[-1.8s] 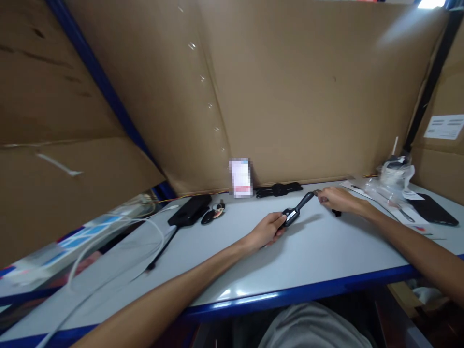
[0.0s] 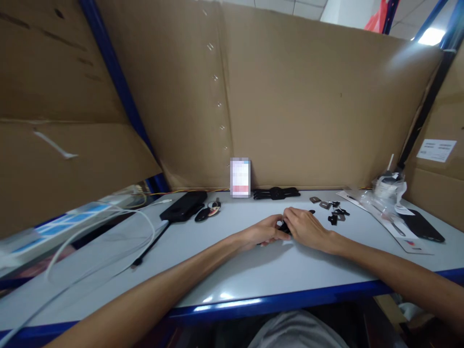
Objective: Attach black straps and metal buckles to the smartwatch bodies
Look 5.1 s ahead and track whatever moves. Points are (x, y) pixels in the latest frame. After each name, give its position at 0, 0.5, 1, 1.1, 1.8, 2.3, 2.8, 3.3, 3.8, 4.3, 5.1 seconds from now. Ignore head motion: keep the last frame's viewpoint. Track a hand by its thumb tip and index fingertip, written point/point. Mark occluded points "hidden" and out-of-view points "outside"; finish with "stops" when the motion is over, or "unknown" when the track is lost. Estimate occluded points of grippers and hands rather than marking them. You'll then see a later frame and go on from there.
left hand: (293, 238)/(292, 227) (295, 239)/(293, 228) (295, 237)/(293, 230) (295, 237)/(294, 229) (295, 237)/(295, 228) (294, 237)/(295, 230) (287, 232)/(296, 226) (288, 230)/(294, 229) (290, 229)/(292, 231) (290, 229)/(294, 229) (288, 243)/(291, 228)
right hand: (289, 219)/(286, 222) (289, 220)/(287, 222) (288, 216)/(295, 225) (289, 215)/(296, 224) (289, 212)/(294, 222) (288, 217)/(288, 224) (291, 215)/(300, 226) (288, 223)/(293, 226) (293, 223)/(283, 222) (290, 224)/(290, 223) (290, 222)/(295, 231)

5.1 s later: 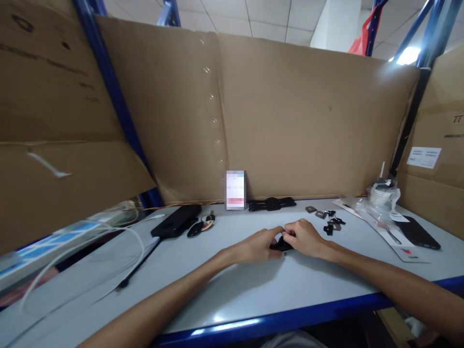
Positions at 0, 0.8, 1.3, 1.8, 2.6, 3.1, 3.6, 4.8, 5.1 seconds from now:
left hand: (283, 255)/(286, 240) (283, 251)/(279, 241) (283, 250)/(277, 240) (283, 248)/(277, 238) stops
right hand: (285, 234)/(290, 243) (286, 239)/(286, 237) (281, 235)/(285, 234) (286, 234)/(280, 233) (288, 233)/(279, 235) (284, 234)/(282, 232) (280, 235)/(281, 234) (283, 236)/(280, 239) (282, 234)/(282, 239)

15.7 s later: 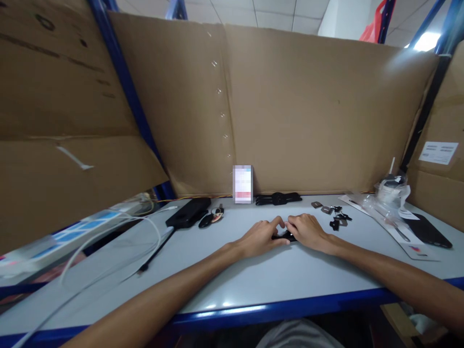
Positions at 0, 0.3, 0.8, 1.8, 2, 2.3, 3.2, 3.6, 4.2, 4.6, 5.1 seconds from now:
left hand: (289, 242)/(284, 230) (289, 244)/(285, 231) (286, 244)/(292, 234) (287, 244)/(290, 233) stops
right hand: (288, 223)/(289, 229) (290, 223)/(291, 232) (288, 225)/(295, 236) (297, 232)/(291, 233) (294, 234)/(291, 234) (294, 231)/(291, 234) (297, 229)/(291, 235) (292, 230)/(292, 236) (294, 228)/(286, 231) (294, 228)/(288, 234) (294, 227)/(296, 231)

